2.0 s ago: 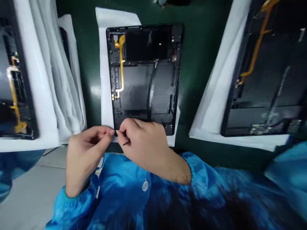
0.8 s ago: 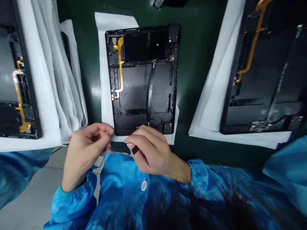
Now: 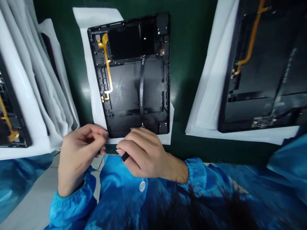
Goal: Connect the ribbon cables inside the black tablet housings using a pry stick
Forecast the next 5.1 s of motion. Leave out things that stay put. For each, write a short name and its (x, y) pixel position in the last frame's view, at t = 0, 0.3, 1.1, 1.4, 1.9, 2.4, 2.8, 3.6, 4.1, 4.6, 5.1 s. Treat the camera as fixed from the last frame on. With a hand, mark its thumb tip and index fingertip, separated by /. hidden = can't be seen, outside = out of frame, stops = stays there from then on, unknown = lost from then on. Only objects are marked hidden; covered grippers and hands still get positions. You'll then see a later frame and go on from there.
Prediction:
black pry stick: (125, 157) (126, 158) (122, 147) (124, 142) (124, 143) (122, 143) (142, 149) (127, 142) (120, 141) (124, 140) (126, 141)
left hand: (108, 132)/(106, 134) (109, 132)/(105, 134) (100, 135)/(100, 135) (107, 140)/(113, 134) (110, 141)/(113, 130) (113, 140)/(116, 132) (120, 141)/(120, 131) (122, 141)/(122, 137) (118, 142)/(121, 140) (118, 145)/(118, 143) (111, 141)/(112, 134)
right hand: (122, 148)/(121, 153) (123, 147)/(122, 153) (118, 158)/(117, 150) (117, 151)/(116, 144) (116, 151)/(115, 143) (121, 152)/(117, 147) (132, 139)/(121, 138) (118, 135)/(112, 137) (113, 135)/(108, 137) (115, 133)/(111, 136) (118, 134)/(114, 137)

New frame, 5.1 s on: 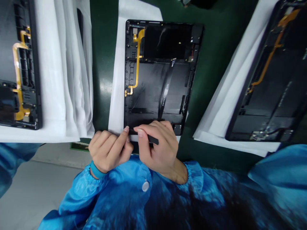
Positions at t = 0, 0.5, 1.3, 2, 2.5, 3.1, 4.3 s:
black pry stick: (148, 137) (159, 135) (172, 138) (167, 139) (148, 139) (147, 138) (167, 142)
left hand: (125, 136)/(131, 129) (125, 136)/(132, 130) (126, 136)/(134, 130) (132, 138)/(141, 129) (129, 140)/(133, 135) (129, 139)/(134, 135) (135, 139)/(141, 130)
right hand: (140, 130)/(135, 132) (149, 128)/(144, 131) (161, 130)/(155, 131) (156, 131)/(151, 132) (138, 132)/(134, 133) (138, 130)/(135, 132) (157, 134)/(150, 135)

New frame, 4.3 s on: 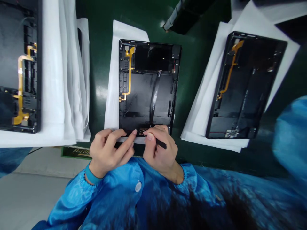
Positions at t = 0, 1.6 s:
black pry stick: (157, 141) (180, 156)
right hand: (148, 134)/(142, 135) (177, 152)/(163, 147)

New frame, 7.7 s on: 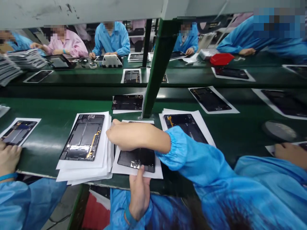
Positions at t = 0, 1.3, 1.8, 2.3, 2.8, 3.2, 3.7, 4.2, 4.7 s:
black pry stick: hidden (154, 147) (155, 154) (155, 154) (159, 165) (156, 166) (153, 166) (154, 166) (156, 166)
black tablet housing: (137, 155) (142, 136) (140, 140) (138, 141) stops
white foam sheet: (137, 171) (125, 141) stops
left hand: (142, 163)/(140, 155) (155, 173)/(160, 172) (146, 172)/(149, 163) (145, 174)/(148, 163) (141, 174)/(145, 164) (141, 177)/(145, 168) stops

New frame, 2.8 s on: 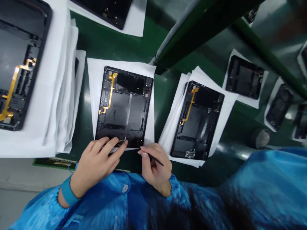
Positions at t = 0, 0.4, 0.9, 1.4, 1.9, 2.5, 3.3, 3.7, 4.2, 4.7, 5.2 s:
black pry stick: (152, 157) (145, 154) (140, 152) (141, 152) (143, 152) (144, 154) (143, 152) (143, 153) (143, 153) (144, 153) (146, 151)
right hand: (143, 152)/(139, 149) (138, 150)/(134, 146) (133, 148)/(129, 146) (134, 148)/(131, 146) (136, 148)/(133, 147) (136, 148)/(134, 147) (136, 148)/(133, 147) (136, 148)/(133, 147) (136, 148)/(133, 147) (137, 149)/(134, 147) (139, 147)/(135, 145)

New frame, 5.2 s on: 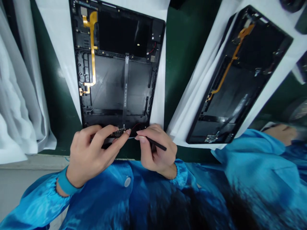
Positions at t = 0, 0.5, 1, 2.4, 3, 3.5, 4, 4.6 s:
left hand: (115, 138)/(129, 131) (115, 139)/(131, 129) (114, 139)/(131, 129) (115, 139)/(130, 130) (113, 140)/(126, 133) (113, 141)/(125, 134) (124, 135)/(124, 124) (123, 131)/(117, 122)
right hand: (142, 136)/(136, 135) (146, 135)/(140, 133) (147, 133)/(140, 129) (149, 138)/(143, 135) (143, 139)/(140, 136) stops

